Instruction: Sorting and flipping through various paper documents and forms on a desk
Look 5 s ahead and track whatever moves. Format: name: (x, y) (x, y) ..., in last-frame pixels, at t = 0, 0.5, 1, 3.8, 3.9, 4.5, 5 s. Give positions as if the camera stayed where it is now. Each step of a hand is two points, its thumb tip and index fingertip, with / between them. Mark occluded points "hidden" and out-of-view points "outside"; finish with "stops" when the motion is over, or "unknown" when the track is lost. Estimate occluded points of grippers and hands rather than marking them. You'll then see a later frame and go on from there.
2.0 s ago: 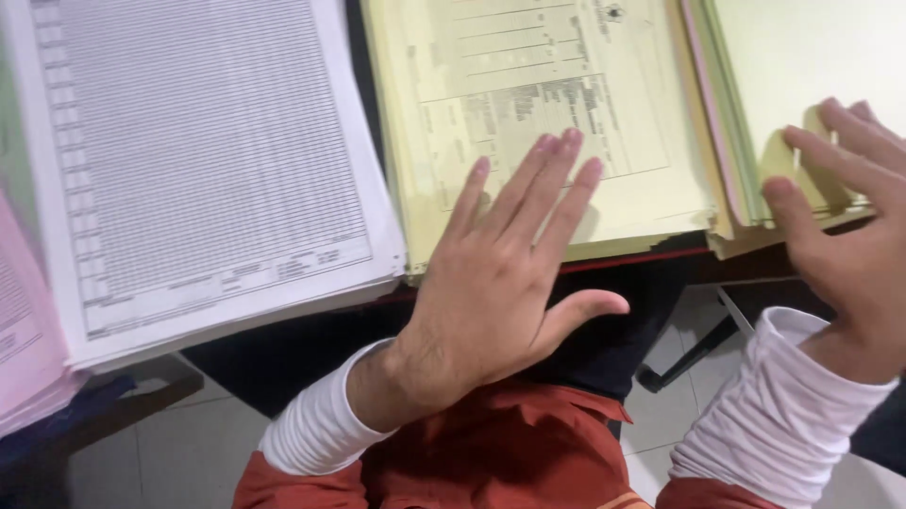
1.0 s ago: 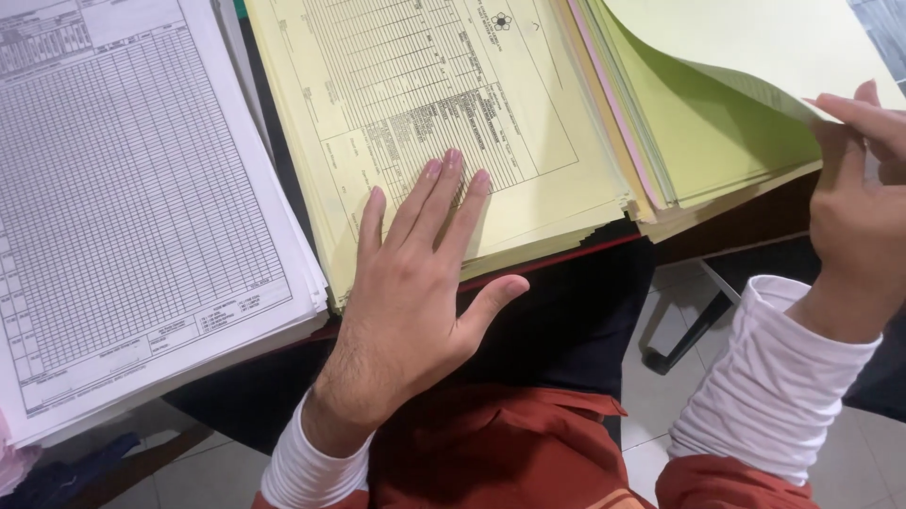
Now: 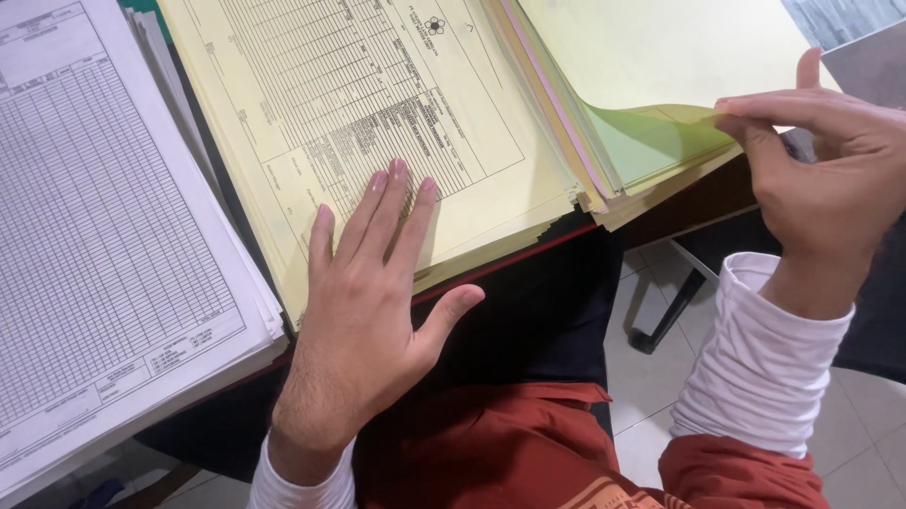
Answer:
yellow form with flower logo: (665, 42) (699, 43) (548, 112) (312, 88) (312, 92) (331, 110) (336, 107)
left hand: (480, 288)/(433, 182) (481, 287)/(431, 184) (514, 229)/(503, 256) (348, 298)/(358, 257) (360, 301)/(360, 263) (371, 313)/(369, 265) (371, 318)/(373, 265)
right hand: (736, 94)/(729, 99) (732, 85)/(753, 124) (729, 116)/(713, 59) unknown

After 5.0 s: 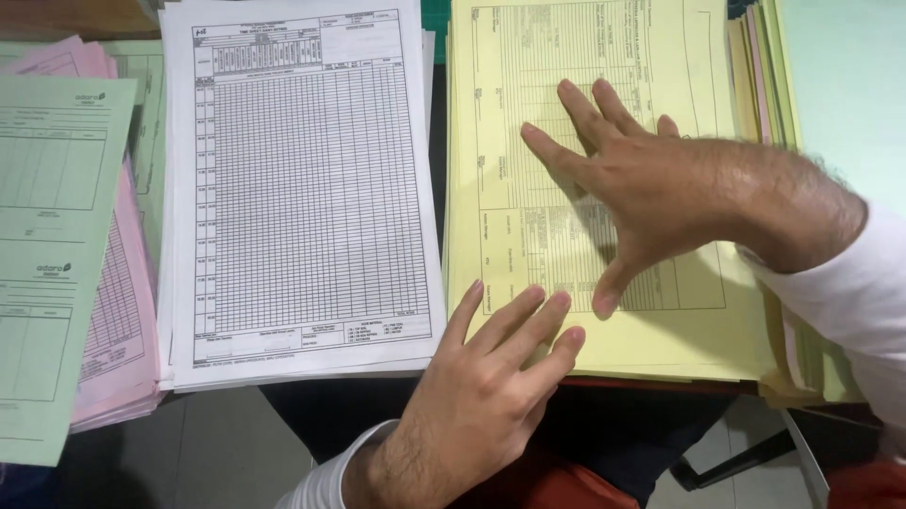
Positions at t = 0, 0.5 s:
left hand: (554, 380)/(575, 335) (550, 422)/(543, 338)
right hand: (608, 321)/(524, 124) (607, 280)/(534, 101)

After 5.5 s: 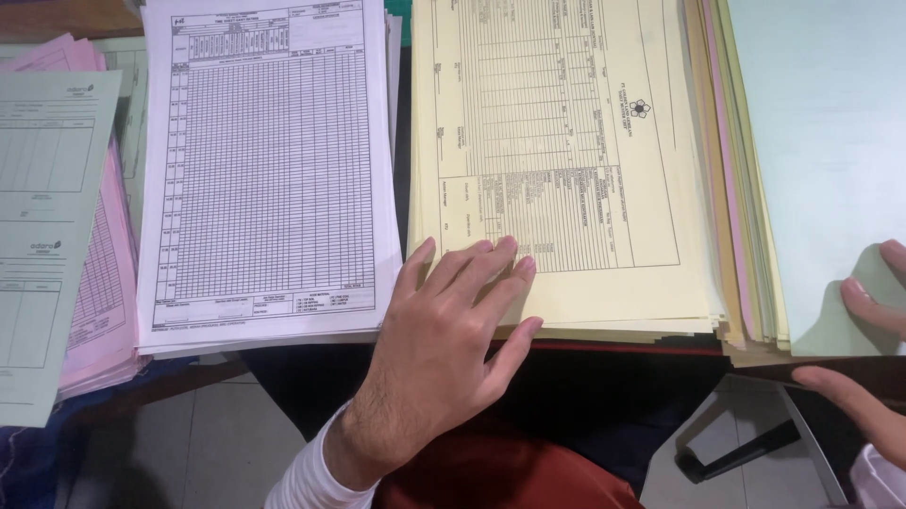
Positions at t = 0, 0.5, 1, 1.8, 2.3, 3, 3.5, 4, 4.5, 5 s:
green form with four panels: (835, 141) outside outside outside (771, 173) (183, 270) outside outside outside (6, 272)
left hand: (535, 324)/(531, 269) (532, 320)/(539, 272) (530, 317)/(537, 271) (544, 326)/(535, 262) (557, 295)/(583, 318) outside/(21, 445) outside unknown

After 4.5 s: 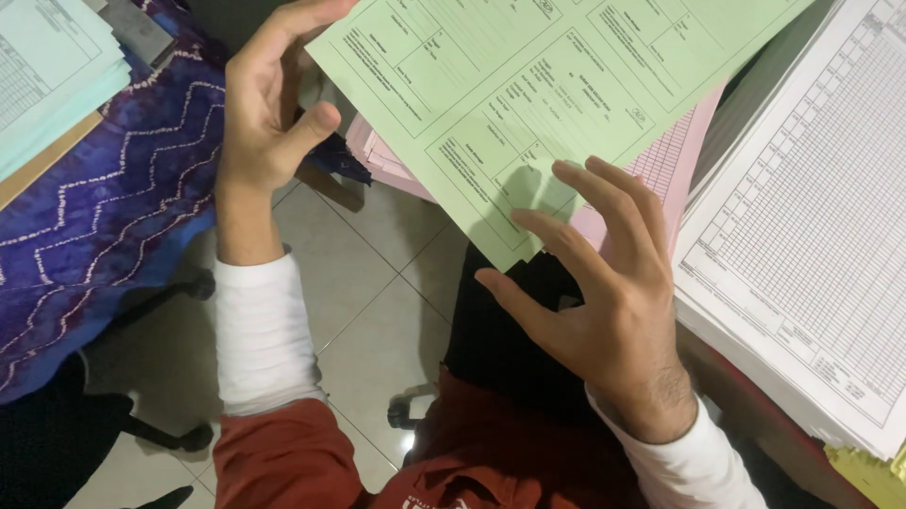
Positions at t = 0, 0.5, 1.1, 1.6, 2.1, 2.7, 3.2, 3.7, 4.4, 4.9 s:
green form with four panels: (538, 78) (543, 68) (559, 40) stops
white form with round logo: outside outside outside outside outside outside outside outside (856, 206) (858, 193)
left hand: (328, 109)/(346, 10) (361, 102)/(359, 53) (383, 196)/(371, 143) outside outside outside outside (870, 400)/outside (722, 336)/(797, 222) (703, 305)/(744, 221)
right hand: (480, 269)/(523, 219) (510, 238)/(525, 216) (645, 387)/(660, 369) outside outside outside outside outside (850, 412)/(897, 398) outside

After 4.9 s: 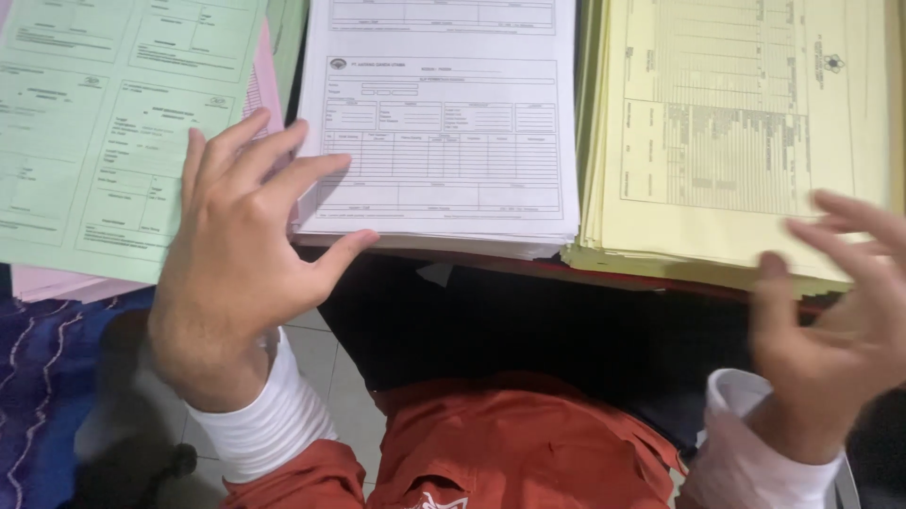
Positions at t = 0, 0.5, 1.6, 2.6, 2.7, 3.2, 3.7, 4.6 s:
yellow form with two tables: hidden outside outside (799, 124) (790, 112) (875, 105) stops
left hand: (372, 241)/(345, 161) (514, 259)/(515, 169) (766, 266)/(854, 227) (633, 188)/(683, 172) (627, 199)/(678, 168) (667, 272)/(668, 226) (671, 269)/(681, 226) (738, 273)/(767, 209)
right hand: (774, 241)/(795, 227) outside outside (761, 286)/(770, 269) (742, 270)/(747, 261) (904, 266)/outside outside outside

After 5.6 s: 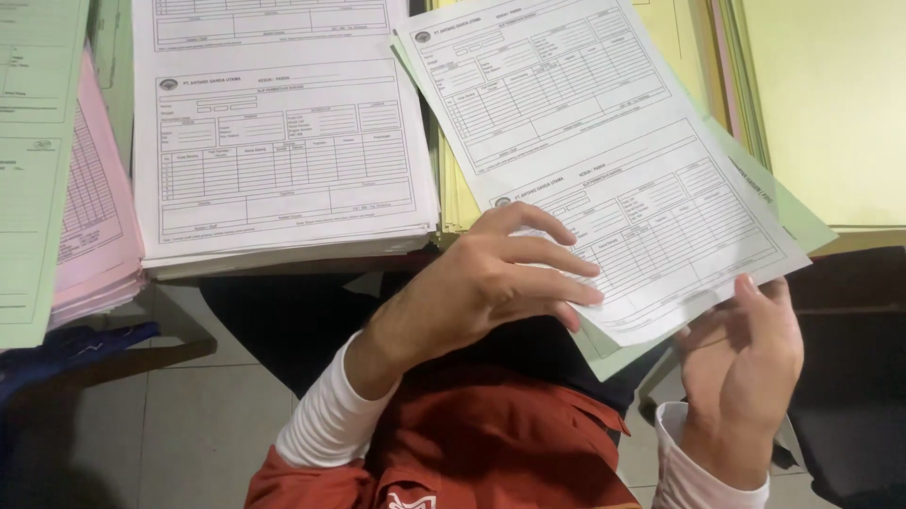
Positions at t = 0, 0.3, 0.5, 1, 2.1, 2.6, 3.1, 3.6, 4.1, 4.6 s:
green form with two dense tables: (772, 205) (747, 207) (435, 142) (471, 122) (404, 64) (566, 34) (601, 70) (500, 107) (461, 114) (201, 154)
white form with round logo: (595, 156) (583, 139) (554, 134) (229, 157) (139, 191) (268, 96) (256, 80) stops
left hand: (574, 319)/(596, 294) (553, 289)/(565, 301) (525, 285)/(524, 300) (116, 252)/(146, 261) (115, 331)/(114, 316) (201, 232)/(206, 192) (304, 236)/(285, 188) (467, 235)/(464, 241) (429, 227)/(430, 240) (358, 274)/(361, 281)
right hand: (741, 278)/(746, 245) (730, 282)/(729, 248) (716, 285)/(685, 241) (542, 270)/(542, 327) (555, 171)/(541, 175) (754, 218)/(728, 206) (718, 222)/(703, 219) (573, 249)/(552, 239) (571, 266)/(533, 223) (555, 279)/(520, 212)

